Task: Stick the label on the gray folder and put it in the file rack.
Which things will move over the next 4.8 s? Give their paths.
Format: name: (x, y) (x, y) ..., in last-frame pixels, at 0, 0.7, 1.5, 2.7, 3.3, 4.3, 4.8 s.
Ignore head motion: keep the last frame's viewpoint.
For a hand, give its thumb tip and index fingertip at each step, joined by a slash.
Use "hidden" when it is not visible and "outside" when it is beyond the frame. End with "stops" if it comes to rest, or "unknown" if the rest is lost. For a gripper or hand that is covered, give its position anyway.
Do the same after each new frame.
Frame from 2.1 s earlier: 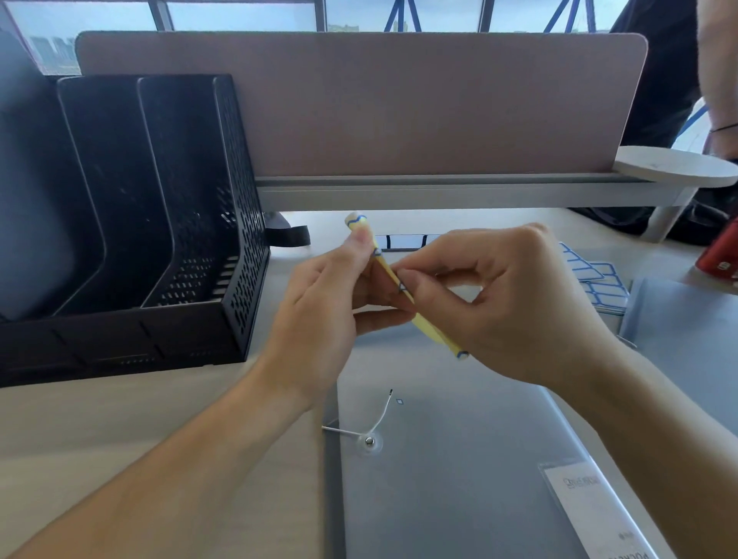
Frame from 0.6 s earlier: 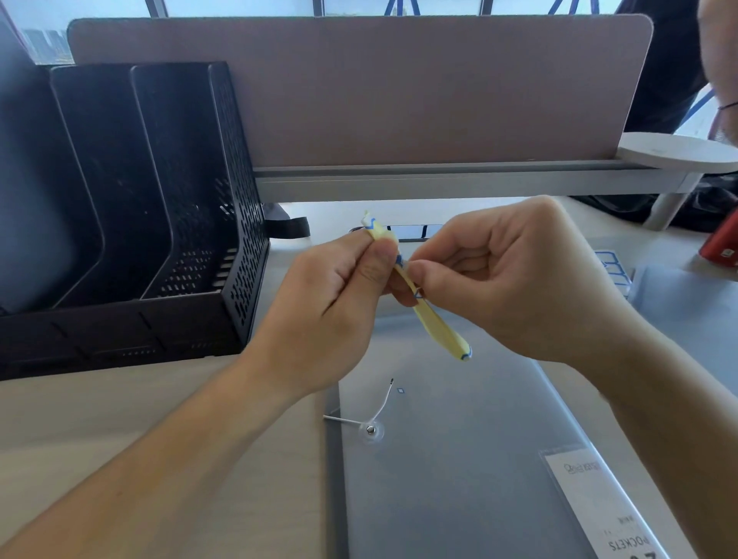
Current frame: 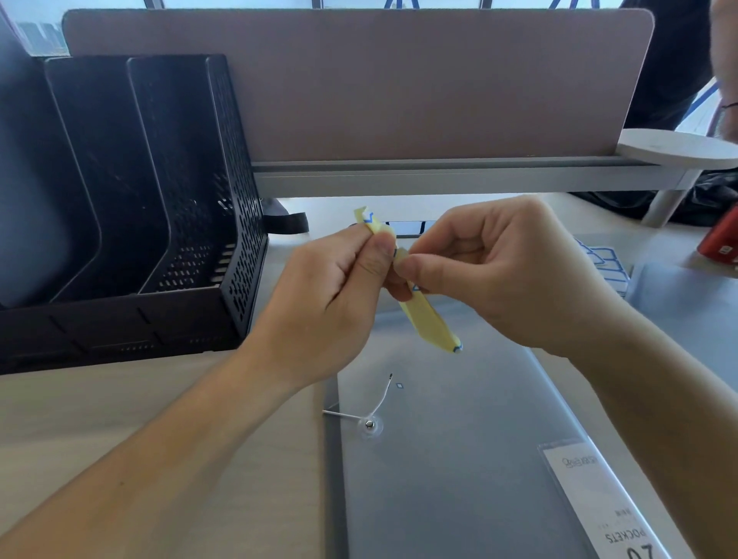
yellow label backing sheet: (417, 302) (382, 259) (361, 215) (372, 254) (363, 255) stops
small blue-bordered label: (402, 258) (422, 248) (436, 269) (421, 284) (372, 311) (385, 318) (407, 281)
left hand: (379, 232)/(399, 276) (355, 245)/(345, 280) (348, 246)/(346, 245) (316, 276)/(340, 249) (361, 290)/(365, 296) (378, 311)/(374, 311) (330, 308)/(322, 293)
right hand: (403, 265)/(410, 273) (439, 244)/(435, 250) (443, 266)/(440, 271) (429, 281)/(429, 288) (398, 305)/(391, 307) (390, 309)/(391, 319) (416, 275)/(413, 279)

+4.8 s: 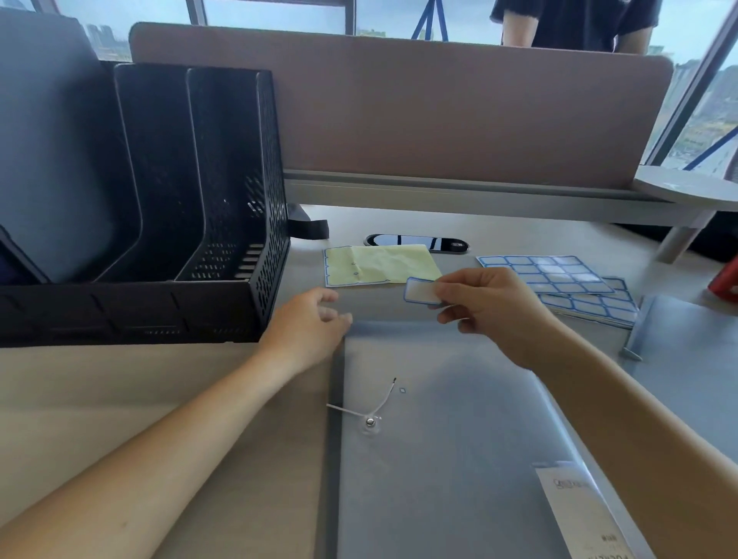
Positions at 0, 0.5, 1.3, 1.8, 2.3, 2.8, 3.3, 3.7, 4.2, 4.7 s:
small blue-bordered label: (424, 292) (375, 317) (381, 317) (366, 317) stops
gray 20-pocket folder with string clasp: (455, 438) (447, 434) (439, 431) stops
left hand: (348, 312)/(341, 297) (336, 331)/(349, 304) (380, 342)/(370, 304) (346, 321)/(373, 307) (356, 320)/(370, 302) (356, 320)/(370, 303) (359, 304)/(366, 302) (364, 308)/(373, 305) (361, 310)/(368, 311) (360, 308)/(367, 310)
right hand: (433, 287)/(430, 290) (366, 319)/(385, 319) (386, 313)/(388, 318) (372, 308)/(379, 318) (373, 305)/(373, 317) (374, 305)/(376, 316) (370, 305)/(376, 319) (369, 306)/(376, 318) (365, 307)/(374, 318) (366, 305)/(385, 285)

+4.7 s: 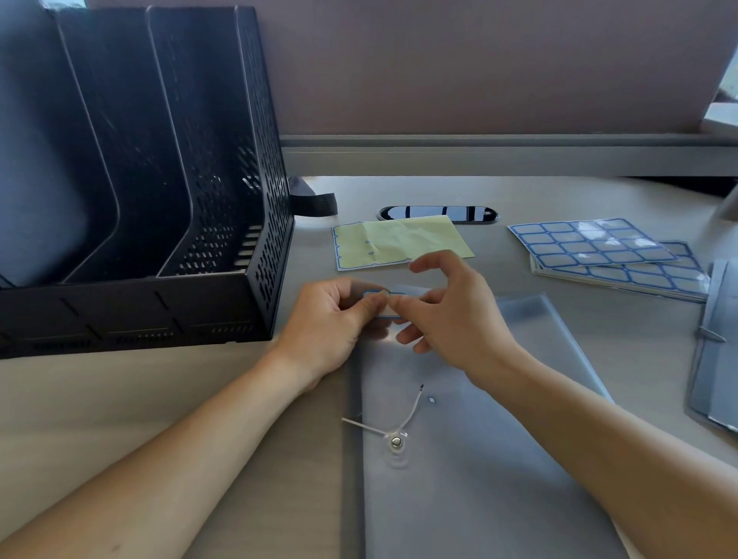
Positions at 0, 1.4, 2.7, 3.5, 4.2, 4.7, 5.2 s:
small blue-bordered label: (386, 305) (381, 305) (373, 308) (381, 309) (383, 306) (374, 288) (396, 196)
gray 20-pocket folder with string clasp: (482, 438) (488, 437) (480, 448) (480, 447) (496, 438) (493, 450) (528, 361)
left hand: (381, 296)/(390, 298) (378, 287)/(379, 298) (391, 314)/(395, 305) (376, 305)/(390, 298) (380, 303)/(388, 292) (367, 273)/(381, 265) (400, 273)/(409, 275)
right hand: (387, 293)/(410, 266) (407, 274)/(419, 284) (373, 315)/(395, 309) (379, 319)/(397, 301) (426, 270)/(436, 257) (544, 329)/(565, 314) (651, 220)/(634, 219)

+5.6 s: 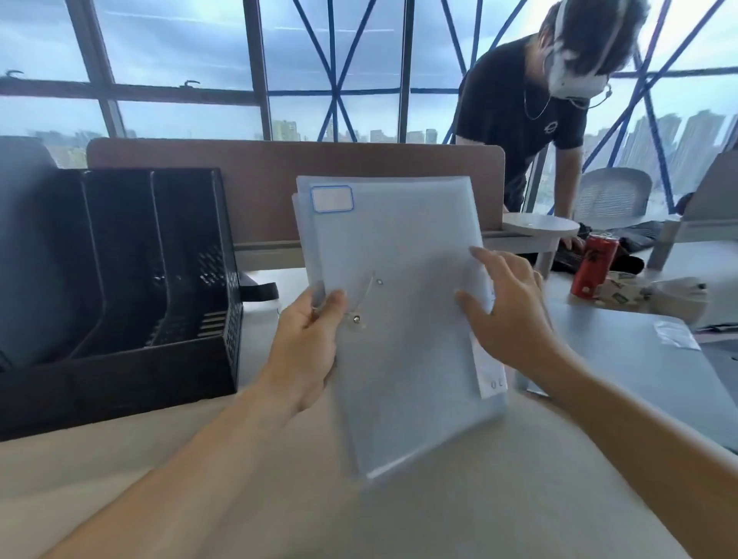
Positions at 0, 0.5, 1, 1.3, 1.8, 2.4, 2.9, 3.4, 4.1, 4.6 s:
small blue-bordered label: (332, 199) (238, 64) outside outside outside outside (20, 151) (14, 150) hidden hidden
gray 20-pocket folder with string clasp: (404, 317) (261, 208) outside outside (27, 207) (48, 179) (82, 233) (126, 261) stops
gray A4 folder: (640, 363) (640, 363) hidden hidden hidden hidden hidden hidden (620, 364) (649, 328)
left hand: (345, 294)/(360, 289) (245, 239)/(259, 197) outside (20, 192)/outside (35, 244)/(23, 214) (35, 183)/(46, 150) (77, 274)/(81, 238) (203, 360)/(210, 348) (611, 412)/(579, 359) (595, 368)/(573, 339)
right hand: (458, 293)/(468, 252) (269, 211)/(291, 124) (8, 133)/outside (44, 147)/outside (34, 217)/(30, 169) (52, 156)/(48, 120) (71, 228)/(75, 203) (240, 282)/(228, 289) (643, 368)/(669, 339) (696, 315)/(703, 296)

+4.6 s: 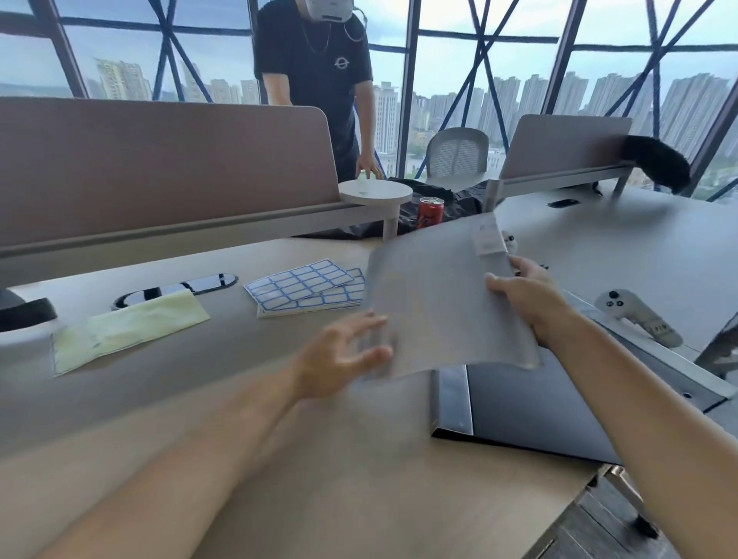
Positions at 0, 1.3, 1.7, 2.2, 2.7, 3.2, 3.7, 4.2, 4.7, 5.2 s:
gray A4 folder: (444, 300) (191, 452) (171, 451) stops
sheet of blue-bordered labels: (297, 282) (279, 288) (292, 281) (287, 287) (277, 278) (143, 318) (165, 302) (139, 336) (136, 338) (133, 333)
left hand: (396, 351)/(388, 318) (204, 391)/(196, 362) (200, 395)/(195, 364) (198, 395)/(194, 364) (198, 397)/(194, 366) (113, 340)/(112, 349) (112, 345)/(137, 329) (116, 341)/(137, 333) (96, 330)/(127, 328) (94, 325)/(125, 324)
right hand: (485, 278)/(491, 258) (281, 303)/(276, 277) (269, 307)/(283, 297) (279, 315)/(273, 281) (283, 270)/(285, 275) (151, 352)/(138, 352) (138, 359)/(147, 319) (133, 366)/(143, 319) (123, 361)/(131, 323) (147, 332)/(150, 317)

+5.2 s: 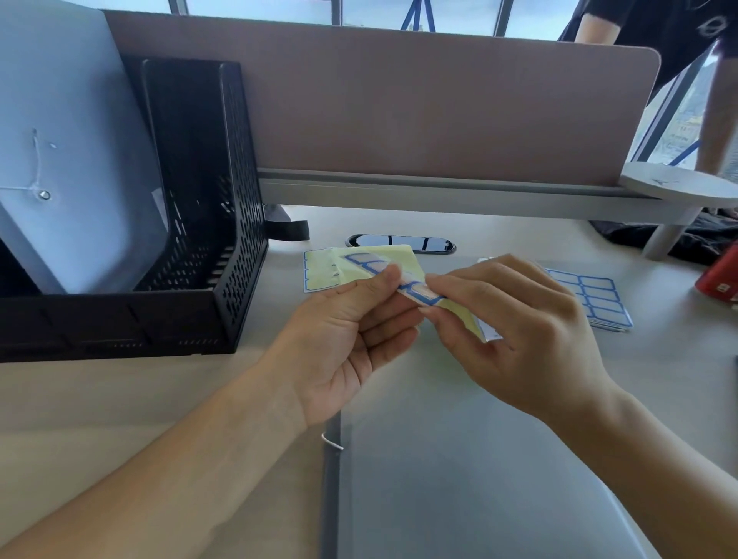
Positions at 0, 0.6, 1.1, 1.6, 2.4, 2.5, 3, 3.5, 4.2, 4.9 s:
sheet of blue-bordered labels: (413, 288) (412, 276) (418, 273) (427, 271) (423, 333) (421, 332) (421, 333) (414, 306) (438, 352) (417, 328)
left hand: (403, 272)/(418, 279) (391, 252)/(396, 272) (399, 262)/(407, 289) (435, 264)/(424, 313) (412, 299)/(433, 301) (409, 297)/(423, 307) (415, 299)/(433, 300) (424, 322)/(435, 243) (462, 402)/(449, 334) (434, 330)/(431, 307)
right hand: (437, 295)/(437, 278) (451, 280)/(477, 294) (444, 290)/(431, 290) (456, 285)/(444, 291) (428, 307)/(422, 315) (426, 307)/(422, 314) (430, 310)/(419, 312) (455, 315)/(444, 319) (457, 299)/(447, 301) (452, 311)/(431, 286)

